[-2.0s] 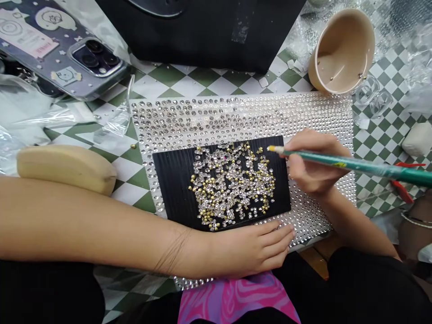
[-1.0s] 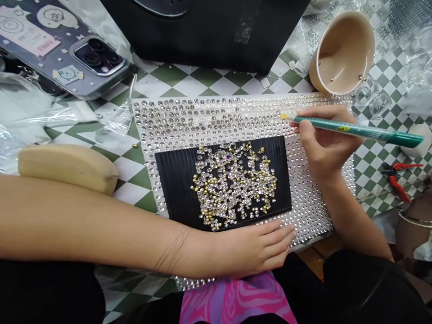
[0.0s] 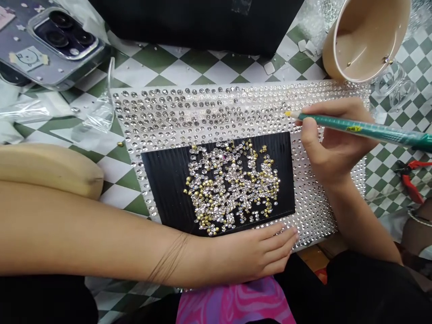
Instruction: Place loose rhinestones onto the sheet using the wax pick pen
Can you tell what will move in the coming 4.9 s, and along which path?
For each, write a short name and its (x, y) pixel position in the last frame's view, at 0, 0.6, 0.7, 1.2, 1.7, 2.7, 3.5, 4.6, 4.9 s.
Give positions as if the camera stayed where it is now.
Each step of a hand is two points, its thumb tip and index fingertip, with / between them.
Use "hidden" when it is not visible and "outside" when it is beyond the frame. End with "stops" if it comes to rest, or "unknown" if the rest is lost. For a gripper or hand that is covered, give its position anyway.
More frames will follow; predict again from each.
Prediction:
green wax pick pen: (360, 129) (361, 131) (360, 130) (356, 187) (364, 180) (356, 173) (361, 163) (363, 174) (369, 155)
right hand: (304, 120)/(301, 116) (299, 123)/(300, 116) (297, 124)/(298, 116) (288, 162)/(285, 164) (299, 159)/(296, 162) (292, 164)/(288, 167) (300, 158)/(298, 157) (292, 163)/(291, 165) (306, 132)/(302, 129)

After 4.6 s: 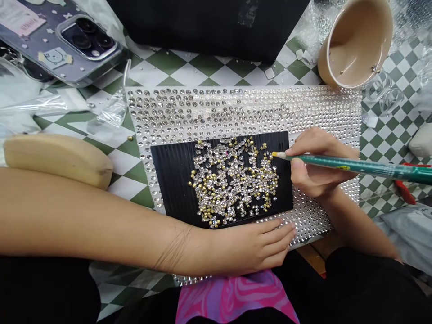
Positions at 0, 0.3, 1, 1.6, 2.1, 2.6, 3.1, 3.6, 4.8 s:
green wax pick pen: (352, 166) (357, 149) (338, 142) (349, 163) (335, 178) (369, 102) (352, 103) (344, 140) (346, 106)
right hand: (290, 159)/(289, 159) (302, 131)/(298, 127) (292, 127)/(289, 119) (280, 159)/(278, 157) (269, 168)/(265, 176) (317, 107)/(317, 95) (295, 108)/(293, 101) (285, 144)/(286, 138) (294, 109)/(293, 101)

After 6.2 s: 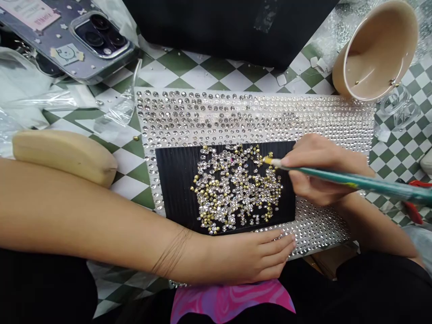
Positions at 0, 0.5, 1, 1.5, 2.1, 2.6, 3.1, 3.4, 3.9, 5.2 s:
green wax pick pen: (348, 180) (357, 128) (360, 130) (360, 128) (340, 194) (361, 154) (348, 130) (350, 131) (351, 176) (344, 127)
right hand: (285, 166)/(279, 170) (299, 126)/(300, 116) (302, 125)/(302, 115) (301, 124)/(302, 113) (274, 178)/(268, 180) (300, 147)/(299, 140) (293, 124)/(289, 114) (295, 124)/(290, 114) (290, 166)/(283, 167) (290, 123)/(287, 113)

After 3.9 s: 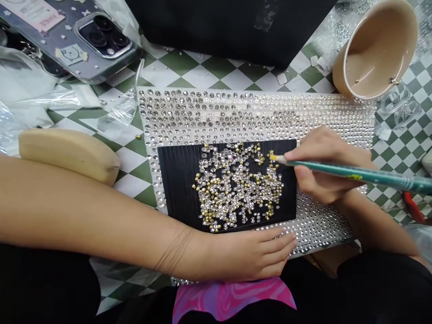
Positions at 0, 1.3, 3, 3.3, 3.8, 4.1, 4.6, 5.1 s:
green wax pick pen: (351, 173) (344, 124) (360, 138) (337, 156) (338, 159) (340, 163) (337, 167) (345, 123)
right hand: (290, 164)/(283, 164) (291, 121)/(288, 112) (292, 133)/(280, 139) (278, 157)/(274, 159) (271, 160)/(275, 170) (273, 160)/(277, 173) (274, 165)/(278, 178) (290, 118)/(288, 111)

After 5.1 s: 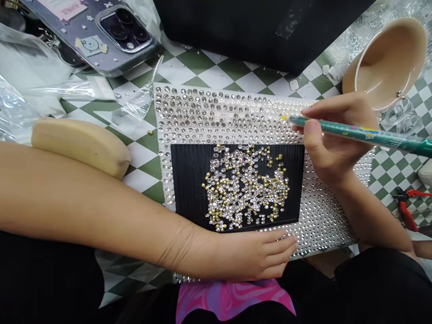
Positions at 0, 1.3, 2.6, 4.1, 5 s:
green wax pick pen: (358, 133) (350, 143) (342, 174) (341, 174) (351, 124)
right hand: (303, 124)/(302, 118) (297, 124)/(295, 118) (279, 169)/(272, 169) (277, 167)/(272, 174) (293, 122)/(290, 114)

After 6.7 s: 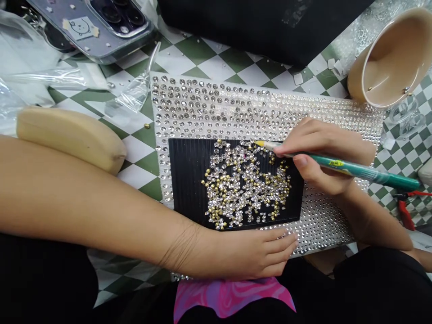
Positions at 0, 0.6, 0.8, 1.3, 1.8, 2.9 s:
green wax pick pen: (339, 166) (339, 161) (339, 163) (352, 153) (350, 124) (333, 178)
right hand: (288, 163)/(275, 155) (284, 161)/(272, 161) (282, 163)/(272, 165) (299, 148)/(290, 142) (301, 118)/(298, 101) (276, 166)/(265, 173)

